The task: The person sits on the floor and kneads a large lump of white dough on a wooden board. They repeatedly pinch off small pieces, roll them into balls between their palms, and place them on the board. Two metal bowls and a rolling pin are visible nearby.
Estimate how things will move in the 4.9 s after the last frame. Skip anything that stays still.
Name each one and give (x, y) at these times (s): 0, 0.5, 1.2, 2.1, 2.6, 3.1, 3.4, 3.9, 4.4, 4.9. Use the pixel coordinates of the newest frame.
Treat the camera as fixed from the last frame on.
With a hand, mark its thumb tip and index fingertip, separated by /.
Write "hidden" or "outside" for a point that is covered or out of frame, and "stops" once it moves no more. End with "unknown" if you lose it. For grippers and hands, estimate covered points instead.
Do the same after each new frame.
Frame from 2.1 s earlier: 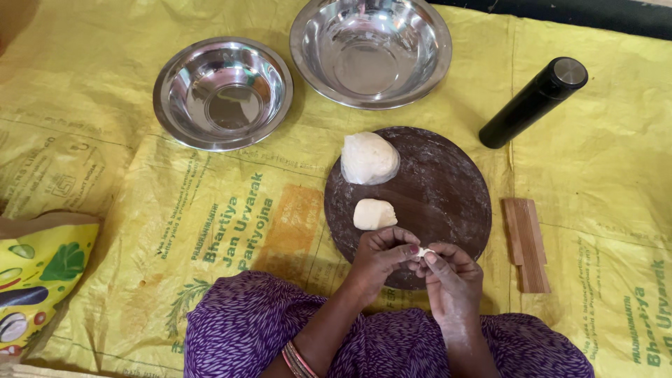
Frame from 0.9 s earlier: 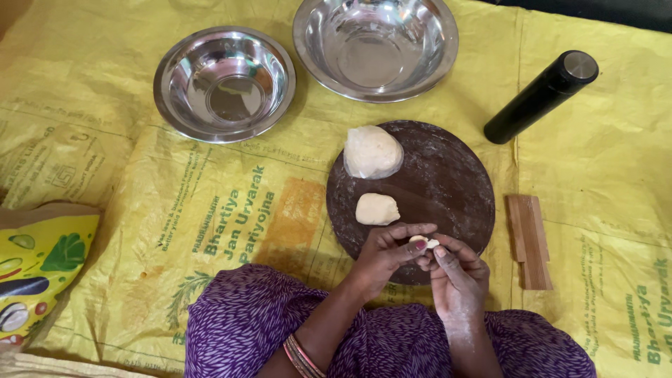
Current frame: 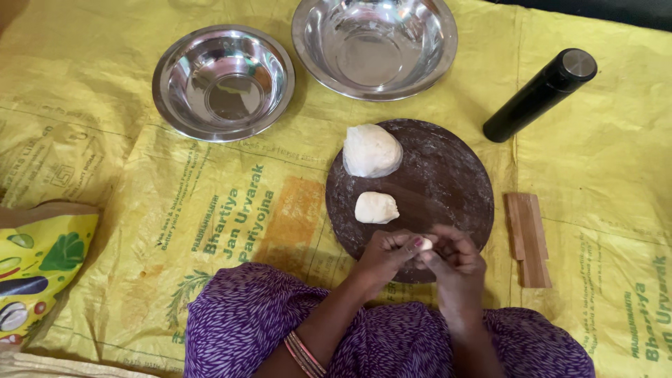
tiny white dough ball: (424, 244) (419, 256) hidden hidden hidden (387, 260) (416, 243) (422, 240) (431, 252) (424, 257)
left hand: (421, 241)/(430, 247) (382, 217)/(439, 231) (351, 286)/(383, 224) (388, 247)/(428, 246) (388, 276)/(420, 233) (315, 214)/(342, 193) (362, 213)/(381, 203) (384, 216)/(388, 207) (430, 255)/(438, 236) (425, 264)/(433, 250)
right hand: (424, 250)/(428, 236) (431, 249)/(439, 217) (368, 318)/(368, 251) (400, 272)/(412, 219) (403, 239)/(418, 240) (382, 258)/(379, 244) (435, 246)/(414, 233) (434, 242)/(419, 231) (446, 255)/(428, 249) (437, 264)/(430, 255)

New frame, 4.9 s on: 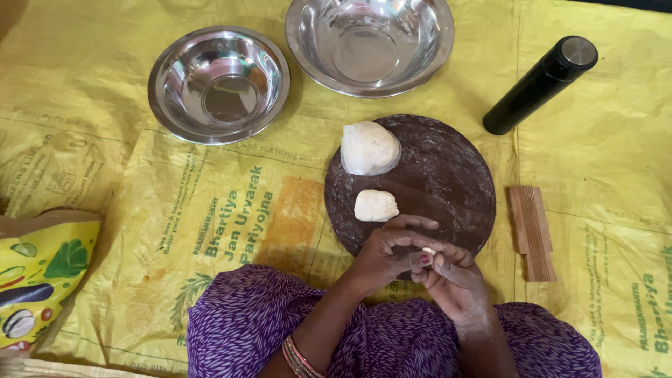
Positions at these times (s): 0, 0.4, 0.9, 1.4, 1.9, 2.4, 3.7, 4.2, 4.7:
tiny white dough ball: (428, 252) (426, 256) (428, 244) (411, 249) (393, 254) (375, 259) (454, 170) stops
left hand: (428, 259)/(436, 245) (430, 262)/(433, 251) (367, 204)/(390, 222) (352, 211)/(410, 216) (354, 213)/(407, 214) (321, 213)/(369, 199) (392, 215)/(382, 203) (382, 235)/(384, 223) (385, 252)/(380, 220)
right hand: (441, 258)/(433, 250) (441, 261)/(430, 249) (419, 252)/(420, 240) (368, 304)/(380, 252) (368, 315)/(371, 261) (377, 265)/(369, 249) (439, 211)/(441, 200) (408, 226)/(409, 217) (384, 223)/(390, 205)

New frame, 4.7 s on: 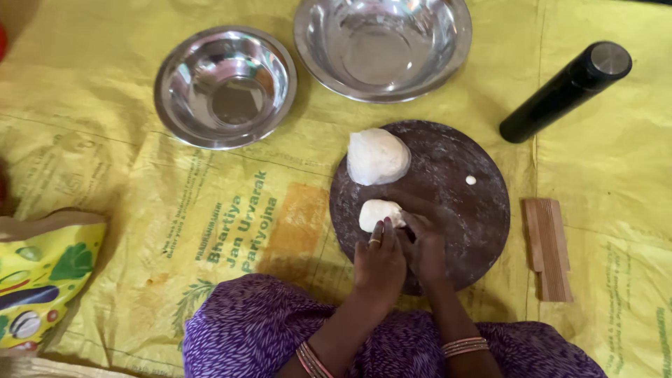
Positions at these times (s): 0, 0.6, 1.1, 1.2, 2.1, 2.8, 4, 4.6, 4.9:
tiny white dough ball: hidden hidden hidden (407, 217) (409, 218) (435, 212) hidden (398, 286) hidden
left hand: (397, 261)/(392, 227) (401, 265)/(397, 236) (404, 267)/(395, 251) (405, 266)/(396, 248) (401, 274)/(393, 256) (403, 264)/(399, 247) (379, 250)/(411, 255) (385, 244)/(418, 240) (376, 253)/(414, 249)
right hand: (396, 230)/(403, 211) (409, 221)/(407, 210) (406, 219)/(408, 210) (406, 219)/(407, 210) (408, 219)/(410, 212) (435, 222)/(440, 209) (354, 314)/(366, 261) (464, 267)/(428, 231) (363, 323)/(368, 273)

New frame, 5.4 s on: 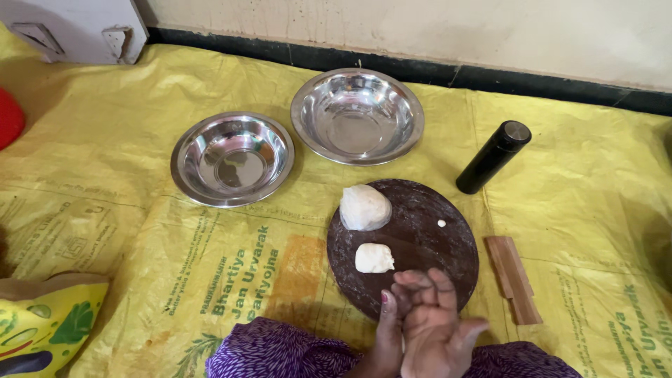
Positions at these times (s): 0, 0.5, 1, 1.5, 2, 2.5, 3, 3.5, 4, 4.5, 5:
left hand: (387, 293)/(426, 286) (374, 294)/(399, 270) (386, 288)/(410, 269) (361, 295)/(383, 261) (372, 279)/(405, 263) (359, 284)/(409, 274) (342, 282)/(385, 262) (343, 276)/(387, 266) (334, 275)/(385, 275) (324, 273)/(372, 261) (320, 263)/(355, 244)
right hand: (487, 324)/(428, 275) (403, 362)/(403, 284) (414, 297)/(417, 240) (364, 272)/(385, 242) (368, 280)/(407, 263) (360, 376)/(352, 300) (381, 336)/(376, 288) (375, 318)/(368, 282) (373, 323)/(363, 286) (374, 314)/(362, 280) (423, 307)/(406, 295)

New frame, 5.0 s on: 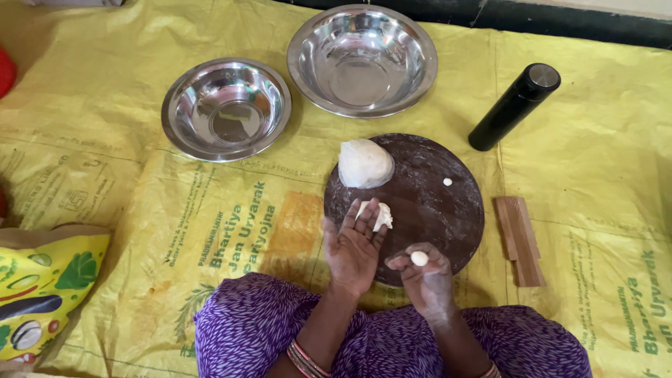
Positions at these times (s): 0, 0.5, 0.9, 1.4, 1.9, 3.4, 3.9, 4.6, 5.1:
smaller steel bowl: (227, 109) (227, 109) (227, 109) (227, 109) (227, 109) (251, 166) (209, 115) (241, 165) (275, 192)
tiny white dough ball: (419, 258) (436, 230) (426, 232) (440, 232) (444, 195) stops
left hand: (321, 216)/(360, 198) (385, 223)/(390, 212) (399, 231)/(400, 220) (406, 244)/(405, 229) (409, 249)/(411, 239) (299, 210)/(296, 206) (146, 121)/(144, 98) (267, 193)/(273, 178) (326, 229)/(324, 217)
right hand: (428, 264)/(410, 251) (445, 229)/(435, 230) (438, 231)/(424, 228) (448, 230)/(442, 224) (439, 224)/(454, 204) (400, 272)/(426, 224) stops

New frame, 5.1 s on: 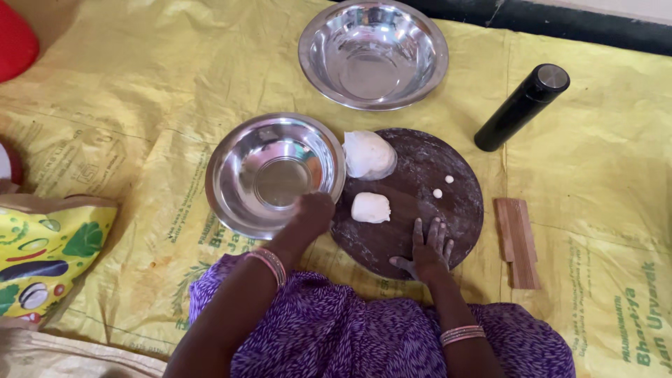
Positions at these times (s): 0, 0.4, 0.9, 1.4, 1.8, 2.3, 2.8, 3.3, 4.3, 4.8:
tiny piece of white dough: hidden hidden hidden hidden hidden (393, 208) (397, 205) (401, 211) (410, 228) (408, 245)
left hand: (323, 216)/(322, 204) (371, 231)/(371, 205) (390, 252)/(380, 228) (397, 246)/(388, 222) (398, 252)/(391, 226) (399, 255)/(393, 227) (399, 253)/(394, 226) (392, 255)/(389, 230) (395, 245)/(392, 228) (407, 254)/(417, 232)
right hand: (390, 262)/(421, 218) (385, 241)/(400, 211) (384, 210)/(383, 194) (393, 209)/(391, 195) (392, 210)/(389, 196) (391, 209)/(392, 201) (391, 207)/(398, 194) (401, 212)/(400, 204) (415, 231)/(410, 222) (421, 246)/(418, 238)

